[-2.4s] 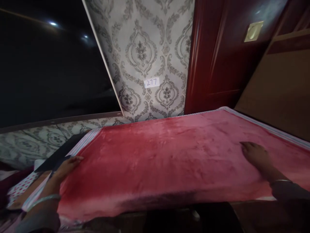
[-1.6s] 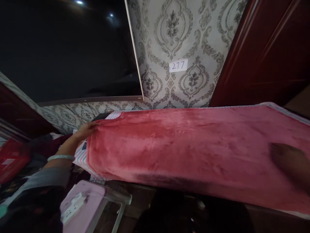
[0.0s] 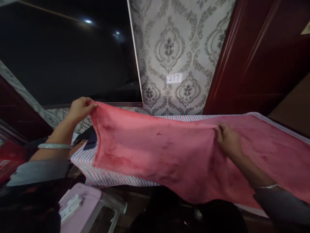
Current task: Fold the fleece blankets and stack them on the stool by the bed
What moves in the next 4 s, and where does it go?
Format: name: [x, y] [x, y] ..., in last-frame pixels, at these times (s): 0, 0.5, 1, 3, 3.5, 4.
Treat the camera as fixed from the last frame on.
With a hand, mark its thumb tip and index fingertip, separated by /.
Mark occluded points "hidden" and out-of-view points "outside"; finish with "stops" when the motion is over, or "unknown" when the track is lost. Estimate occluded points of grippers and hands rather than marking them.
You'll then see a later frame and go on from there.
coral pink fleece blanket: [199, 159] [210, 123] [203, 164] [180, 145] [184, 146] [187, 140]
left hand: [96, 104]/[94, 106] [84, 83]/[84, 86] unknown

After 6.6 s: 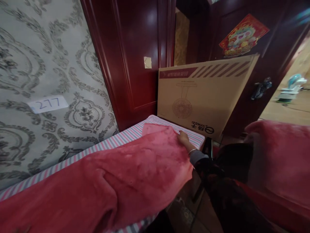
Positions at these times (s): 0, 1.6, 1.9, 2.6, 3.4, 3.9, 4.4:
coral pink fleece blanket: [107, 184] outside outside [51, 230] outside outside outside
right hand: [178, 135]/[178, 131] [144, 183]/[136, 172] [169, 173]/[166, 164] [169, 182]/[166, 176] [145, 171]/[143, 171] [138, 170]/[135, 161] [152, 132]/[153, 130]

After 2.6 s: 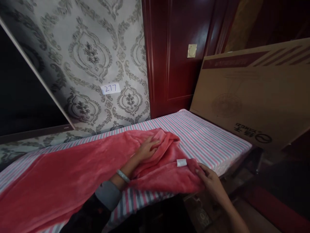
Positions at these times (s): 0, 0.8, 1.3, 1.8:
coral pink fleece blanket: [111, 163] [110, 165] [108, 165] [103, 169]
left hand: [156, 147]/[159, 141] [165, 142]/[165, 141] [166, 145]/[168, 144] unknown
right hand: [195, 168]/[191, 164] [178, 147]/[175, 148] [170, 145]/[169, 139] [189, 118]/[190, 117]

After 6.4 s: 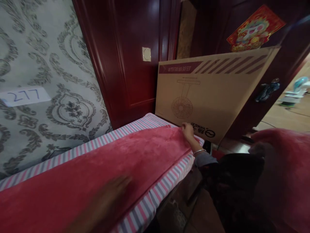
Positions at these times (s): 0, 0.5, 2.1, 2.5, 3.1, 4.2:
coral pink fleece blanket: [92, 181] [101, 178] hidden [124, 165] [127, 165] [124, 167]
left hand: [125, 184]/[137, 176] [154, 180]/[161, 169] [150, 176]/[155, 167] [119, 140]/[116, 145] [117, 141]/[114, 145] [115, 140]/[112, 145]
right hand: [184, 128]/[181, 125] [168, 125]/[169, 127] unknown

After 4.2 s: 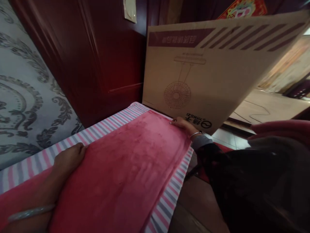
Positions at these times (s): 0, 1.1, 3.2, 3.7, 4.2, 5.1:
coral pink fleece blanket: [107, 181] [74, 190] hidden outside outside outside
left hand: [86, 146]/[82, 153] [155, 192]/[158, 190] outside unknown
right hand: [170, 123]/[172, 124] [187, 130]/[187, 130] unknown

